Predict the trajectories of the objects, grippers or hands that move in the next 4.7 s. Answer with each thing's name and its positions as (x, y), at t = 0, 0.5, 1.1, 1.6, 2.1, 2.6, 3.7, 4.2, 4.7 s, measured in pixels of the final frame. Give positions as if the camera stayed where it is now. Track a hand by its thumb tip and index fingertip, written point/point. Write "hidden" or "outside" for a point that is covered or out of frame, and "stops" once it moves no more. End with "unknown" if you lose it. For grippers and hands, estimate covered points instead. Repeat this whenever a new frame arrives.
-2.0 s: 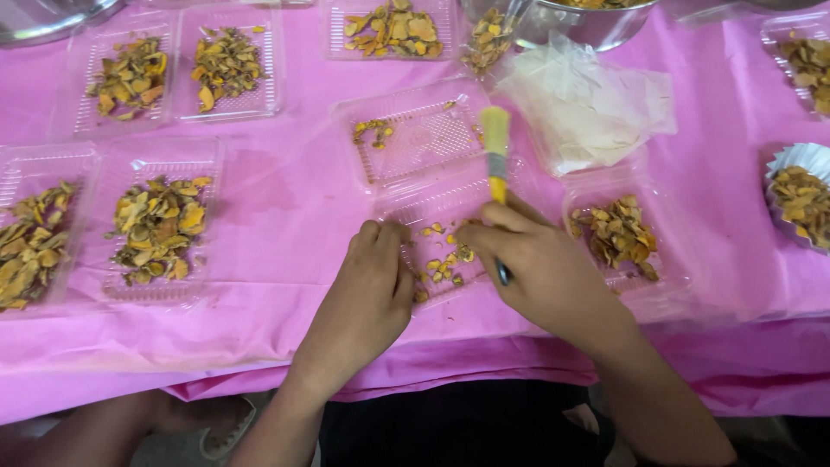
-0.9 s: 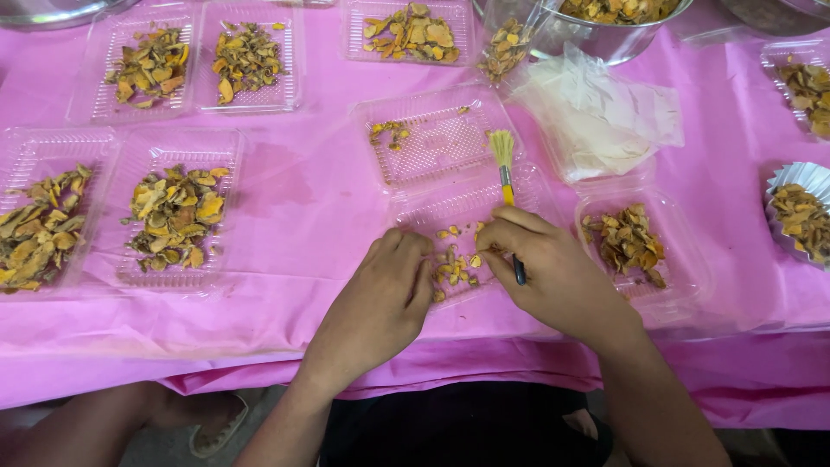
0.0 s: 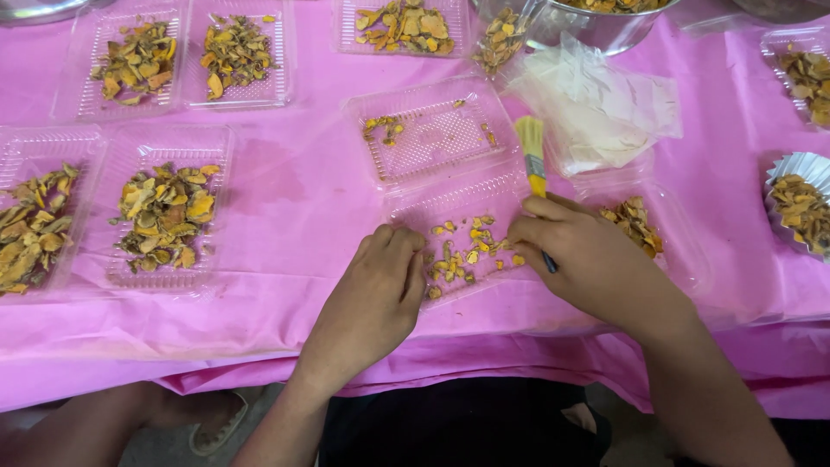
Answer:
yellow-handled paintbrush: (538, 192) (531, 195) (510, 181) (476, 205) (489, 220) (485, 325) (497, 236) (514, 327) (491, 234)
small dried turmeric slice: hidden hidden hidden (439, 252) (417, 251) hidden (422, 261) (426, 261) (431, 261)
left hand: (420, 262)/(426, 266) (421, 262)/(424, 266) (421, 260)/(425, 269) (433, 265)/(440, 261) (409, 269)/(409, 276) (404, 272)/(405, 278) (409, 279)/(400, 293) (406, 279)/(402, 293) (426, 279)/(436, 283)
right hand: (514, 250)/(522, 256) (503, 249)/(510, 257) (488, 227)/(476, 232) (449, 254)/(440, 256) (484, 247)/(464, 192) (518, 362)/(486, 327) (481, 287)/(464, 219) (619, 396)/(521, 324) (442, 271)/(442, 263)

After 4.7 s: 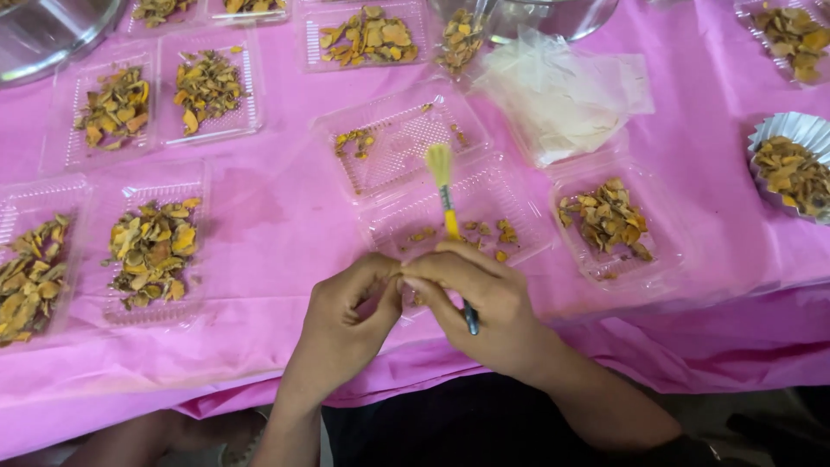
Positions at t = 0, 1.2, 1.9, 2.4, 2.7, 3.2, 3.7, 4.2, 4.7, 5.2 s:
yellow-handled paintbrush: (454, 237) (504, 197) (490, 211) (491, 208) (482, 213) (465, 229) (517, 324) (501, 306) (432, 239) (445, 248)
open clear clamshell container with small turmeric bits: (427, 183) (412, 189) stops
small dried turmeric slice: hidden hidden hidden hidden (442, 266) (423, 264) (415, 264) (412, 269) (409, 274) (427, 277)
left hand: (401, 287)/(411, 290) (357, 262)/(360, 225) (366, 256)/(363, 225) (368, 258)/(368, 235) (434, 281)/(449, 274) (416, 280)/(418, 278) (410, 273)/(403, 289) (401, 267)/(399, 277) (412, 277)/(406, 294) (429, 287)/(434, 297)
right hand: (409, 279)/(408, 271) (466, 250)/(464, 242) (485, 266)/(481, 280) (472, 267)/(470, 272) (448, 273)/(445, 273) (447, 265)/(421, 247) (572, 370)/(521, 315) (548, 342)/(526, 340) (423, 285)/(416, 267) (430, 276)/(427, 272)

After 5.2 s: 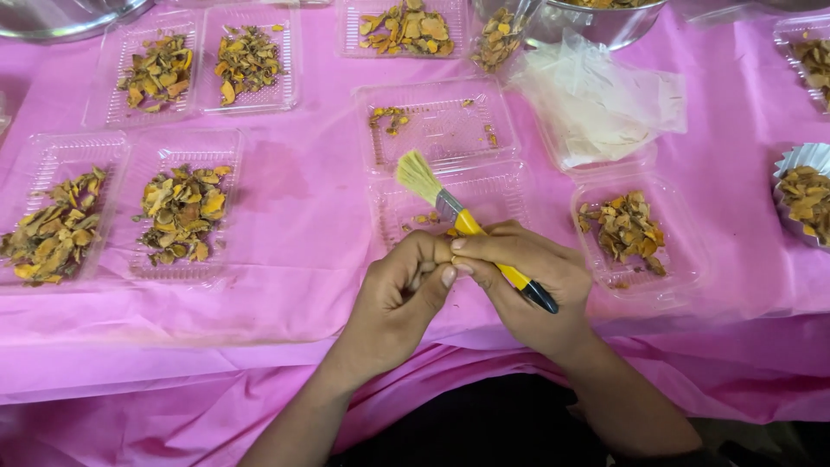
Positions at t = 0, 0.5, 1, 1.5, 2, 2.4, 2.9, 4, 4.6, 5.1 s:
yellow-handled paintbrush: (475, 232) (533, 300) (496, 242) (712, 199) (450, 205) (454, 211) (501, 253) (442, 256) (428, 247) (443, 251)
small dried turmeric slice: (453, 259) (436, 255) (465, 262) hidden hidden hidden hidden hidden hidden hidden
small dried turmeric slice: hidden hidden hidden hidden hidden (407, 242) (401, 247) (403, 261) (406, 273) (413, 268)
left hand: (452, 270)/(456, 280) (438, 265)/(431, 281) (463, 276)/(471, 278) (387, 236)/(396, 235) (398, 242)/(403, 251) (403, 254)/(407, 259) (395, 252)/(382, 270) (397, 262)/(390, 280) (415, 287)/(422, 292) (410, 276)/(428, 279)
right hand: (456, 258)/(454, 253) (544, 312)/(524, 284) (470, 273)/(472, 251) (700, 199)/(670, 196) (422, 258)/(420, 264) (413, 251)/(405, 243) (529, 284)/(489, 246) (427, 286)/(421, 272) (410, 272)/(405, 270) (421, 275)/(420, 264)

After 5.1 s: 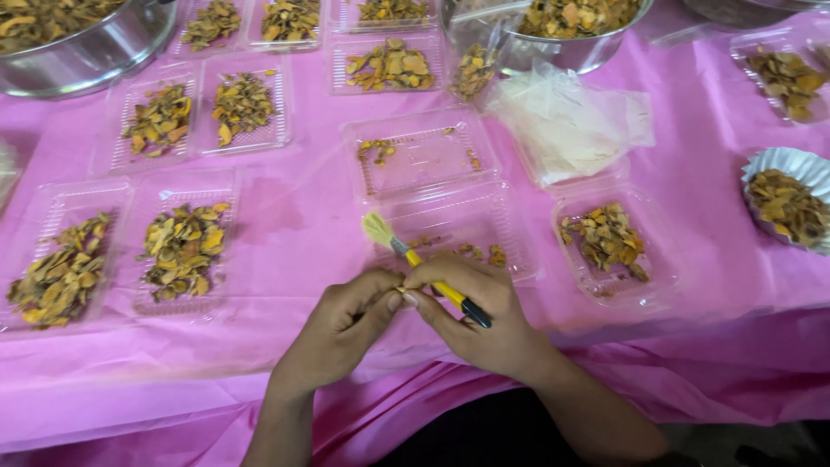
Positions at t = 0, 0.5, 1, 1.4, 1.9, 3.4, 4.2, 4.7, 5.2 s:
yellow-handled paintbrush: (427, 271) (472, 287) (476, 286) (436, 270) (659, 208) (446, 256) (465, 353) (485, 293) (409, 274)
small dried turmeric slice: (401, 289) (391, 273) (394, 275) (403, 284) hidden hidden hidden hidden hidden
small dried turmeric slice: hidden hidden hidden hidden hidden (400, 280) (378, 282) (388, 282) (386, 288)
left hand: (399, 297)/(416, 299) (387, 278)/(399, 288) (388, 279)/(382, 304) (400, 288)/(400, 306) (390, 279)/(392, 271) (397, 287)/(406, 298) (374, 287)/(370, 300) (376, 291)/(372, 305) (389, 293)/(393, 305)
right hand: (407, 295)/(405, 285) (491, 304)/(465, 283) (479, 295)/(459, 280) (411, 292)/(410, 281) (651, 212)/(631, 203) (406, 280)/(397, 283) (509, 415)/(461, 346) (490, 318)/(473, 302) (400, 293)/(385, 293)

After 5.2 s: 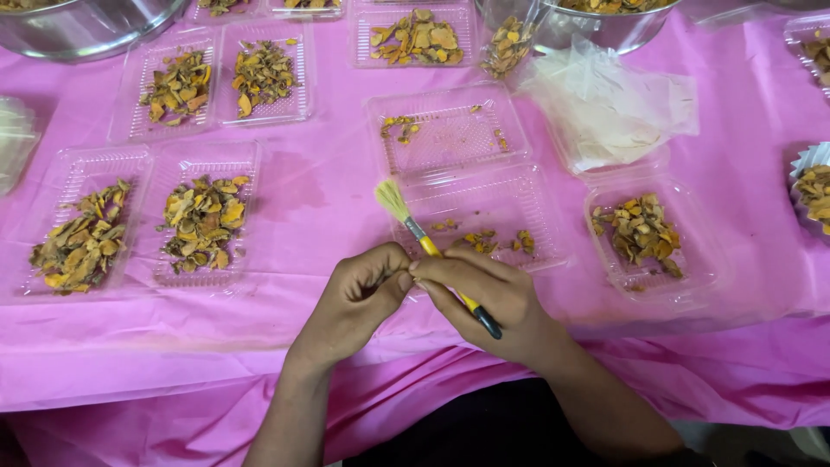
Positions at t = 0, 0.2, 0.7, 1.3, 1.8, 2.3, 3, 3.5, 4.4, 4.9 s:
yellow-handled paintbrush: (438, 258) (446, 259) (488, 260) (516, 273) (603, 219) (604, 207) (490, 212) (469, 223) (496, 268) (454, 258)
small dried turmeric slice: (412, 271) (418, 268) (401, 257) (396, 255) hidden hidden hidden hidden hidden hidden
left hand: (413, 276)/(417, 289) (418, 275)/(424, 266) (395, 267)/(397, 273) (390, 261)/(388, 275) (395, 254)/(398, 249) (408, 260)/(405, 250) (418, 272)/(422, 261) (424, 276)/(429, 275) (405, 271)/(413, 279) (416, 274)/(423, 292)
right hand: (427, 277)/(413, 276) (429, 272)/(419, 264) (483, 268)/(472, 246) (521, 279)/(499, 272) (581, 232)/(564, 223) (579, 232)/(546, 208) (458, 252)/(451, 255) (442, 256)/(431, 260) (498, 298)/(467, 277) (433, 276)/(423, 270)

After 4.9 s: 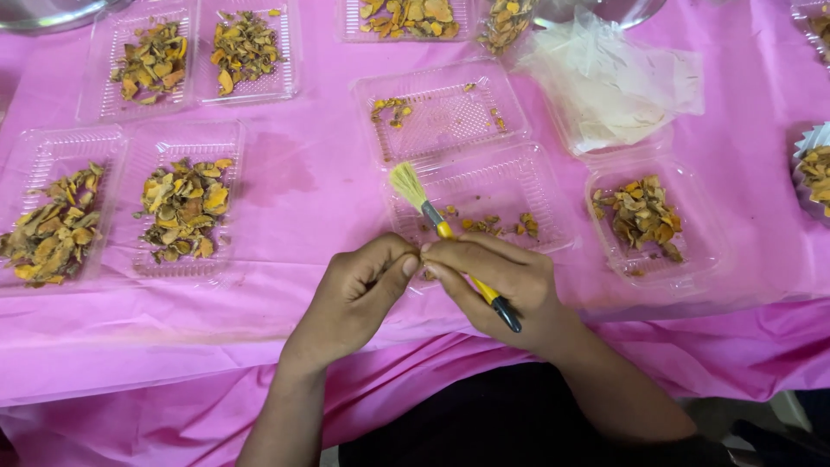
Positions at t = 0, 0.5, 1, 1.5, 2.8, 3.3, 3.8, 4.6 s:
yellow-handled paintbrush: (455, 245) (538, 301) (467, 245) (677, 211) (477, 227) (524, 237) (488, 313) (437, 241)
small bright orange turmeric slice: hidden hidden hidden hidden (429, 259) (407, 241) (401, 238) (411, 259)
left hand: (415, 262)/(422, 280) (406, 249)/(399, 276) (422, 260)/(429, 266) (429, 262)/(429, 241) (420, 260)/(422, 273) (402, 248)/(388, 268) (407, 251)/(400, 268) (407, 266)/(409, 278)
right hand: (433, 264)/(423, 258) (547, 308)/(529, 277) (436, 259)/(436, 247) (636, 204)/(642, 204) (438, 271)/(424, 259) (520, 273)/(502, 199) (509, 358)/(478, 307) (424, 258)/(411, 252)

